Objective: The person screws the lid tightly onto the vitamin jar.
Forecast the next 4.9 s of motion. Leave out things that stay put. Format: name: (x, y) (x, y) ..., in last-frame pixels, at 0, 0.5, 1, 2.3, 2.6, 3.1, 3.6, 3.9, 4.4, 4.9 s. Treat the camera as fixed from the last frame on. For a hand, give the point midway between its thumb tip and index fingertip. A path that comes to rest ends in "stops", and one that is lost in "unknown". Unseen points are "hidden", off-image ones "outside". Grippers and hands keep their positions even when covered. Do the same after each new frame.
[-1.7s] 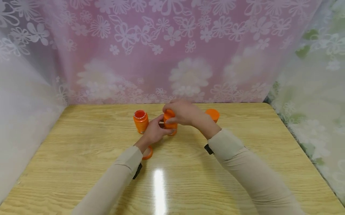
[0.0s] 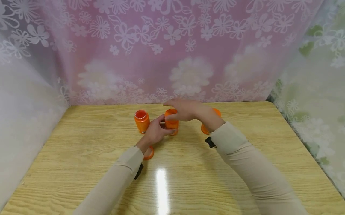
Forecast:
right hand: (169, 114) (170, 118) (171, 118) (170, 117) (174, 119) (171, 119) (169, 116) (171, 120) stops

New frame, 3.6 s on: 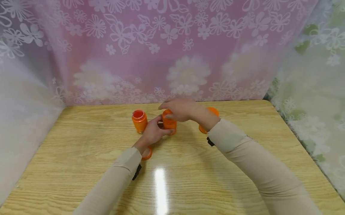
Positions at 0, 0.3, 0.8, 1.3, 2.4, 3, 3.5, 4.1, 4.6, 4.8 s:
left hand: (175, 123) (176, 124) (175, 124) (175, 124) (177, 125) (176, 125) (171, 121) (141, 117) (134, 119) (134, 120)
right hand: (167, 115) (169, 119) (168, 118) (167, 118) (169, 119) (168, 119) (168, 116) (170, 115) (158, 130) (152, 137)

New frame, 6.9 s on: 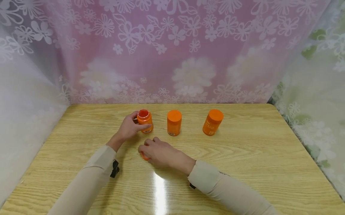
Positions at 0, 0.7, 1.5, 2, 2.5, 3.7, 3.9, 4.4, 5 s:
orange jar lid: (146, 154) (147, 149) (145, 118) (143, 106) (140, 106) (142, 112) stops
right hand: (149, 156) (151, 149) (145, 120) (143, 105) (142, 106) (145, 115) (146, 116) (145, 111) (142, 115)

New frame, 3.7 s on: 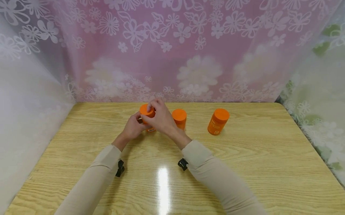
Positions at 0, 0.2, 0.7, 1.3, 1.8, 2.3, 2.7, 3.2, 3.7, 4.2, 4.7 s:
right hand: (150, 114) (151, 115) (149, 110) (147, 114) (147, 115) (144, 109) (145, 116) (144, 109) (147, 116) (142, 110) (145, 115)

